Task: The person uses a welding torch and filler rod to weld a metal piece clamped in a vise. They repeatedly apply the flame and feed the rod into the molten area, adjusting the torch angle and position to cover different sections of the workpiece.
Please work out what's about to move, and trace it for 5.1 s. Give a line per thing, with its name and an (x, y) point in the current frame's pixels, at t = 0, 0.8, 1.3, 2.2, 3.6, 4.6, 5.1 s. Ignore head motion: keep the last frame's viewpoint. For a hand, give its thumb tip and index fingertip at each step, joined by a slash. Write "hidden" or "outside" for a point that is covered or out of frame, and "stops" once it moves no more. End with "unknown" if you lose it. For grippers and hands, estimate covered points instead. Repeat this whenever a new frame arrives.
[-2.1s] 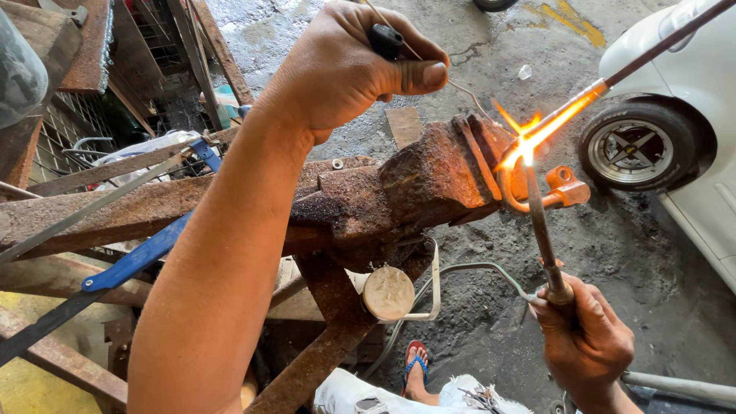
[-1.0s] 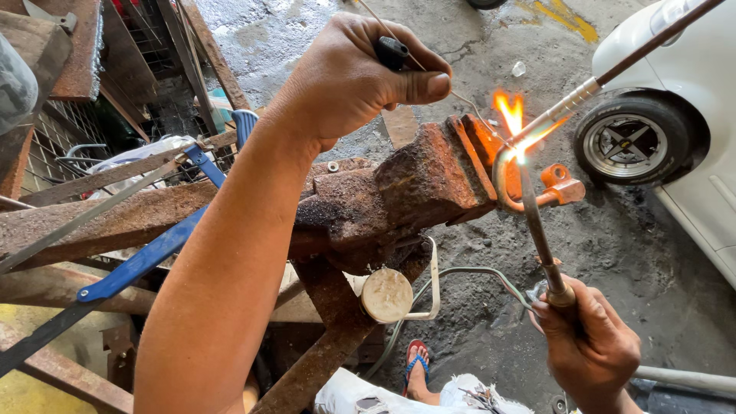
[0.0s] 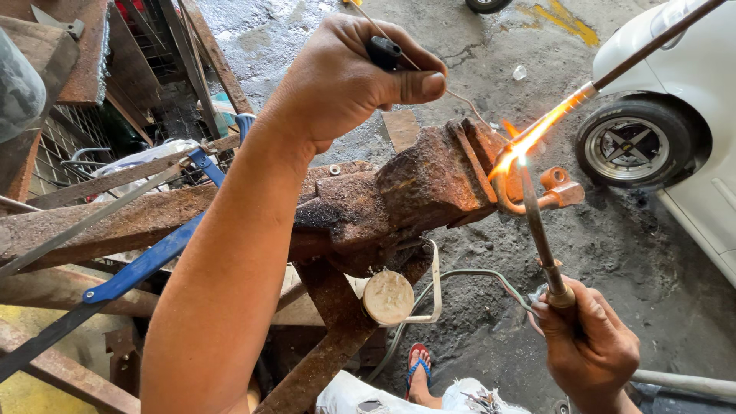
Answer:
gas welding torch: (551, 270) (511, 274) (568, 280) (542, 272) (568, 275) (611, 224) (612, 213)
thin metal filler rod: (425, 74) (412, 66) (422, 74) (425, 75) (420, 60) (270, 314) (266, 342)
small black lighter: (384, 52) (365, 41) (383, 50) (393, 58) (370, 36) hidden hidden
left hand: (443, 88)/(440, 71) (425, 75)/(422, 59) (440, 84)/(437, 68) (448, 93)/(442, 79) (431, 69)/(424, 54) (284, 292)/(286, 308) (273, 318)/(281, 342)
right hand: (539, 303)/(556, 278) (509, 302)/(526, 276) (553, 311)/(570, 293) (531, 303)/(549, 281) (551, 307)/(572, 286) (596, 267)/(605, 253) (601, 259)/(606, 245)

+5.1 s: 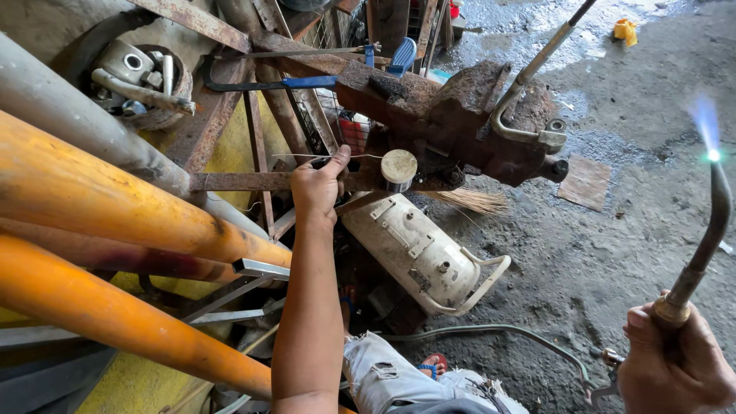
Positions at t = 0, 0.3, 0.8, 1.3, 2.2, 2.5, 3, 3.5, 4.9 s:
gas welding torch: (687, 282) (695, 280) outside (630, 402) outside outside outside outside outside
thin metal filler rod: (333, 156) (329, 170) (362, 94) (492, 2) (533, 6) (545, 20) (560, 38) (551, 10) (547, 28)
small black lighter: hidden hidden (323, 101) outside outside (540, 9) (555, 28) outside (542, 15)
left hand: (345, 147)/(340, 165) (341, 159)/(340, 170) (354, 82)/(360, 96) outside (526, 25)/(540, 20) (534, 40)/(550, 36) (547, 58)/(567, 52) (544, 22)/(559, 15) (537, 47)/(550, 40)
right hand: (638, 319)/(656, 312) (644, 318)/(659, 313) (734, 336)/(694, 315) outside/(604, 409) outside outside outside outside outside

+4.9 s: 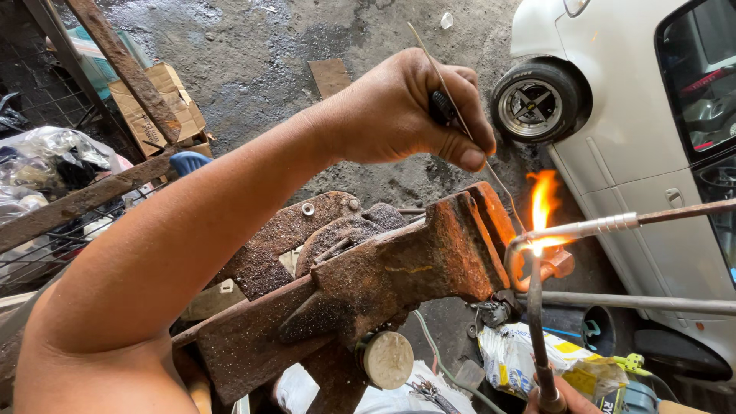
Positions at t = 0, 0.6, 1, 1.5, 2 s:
gas welding torch: (543, 368) (543, 364) (542, 366) (512, 368) (525, 372)
thin metal filler rod: (468, 132) (472, 137) (469, 132) (466, 116) (467, 119)
small black lighter: (442, 107) (447, 112) (443, 104) (433, 83) (437, 88)
left hand: (480, 169)/(485, 152) (486, 177)/(492, 156) (482, 168)/(488, 149) (477, 147)/(485, 127) (478, 152)/(484, 134)
right hand: (538, 407)/(530, 375) (537, 404)/(533, 372) (540, 400)/(529, 374) (533, 388)/(527, 372) (537, 384)/(531, 377)

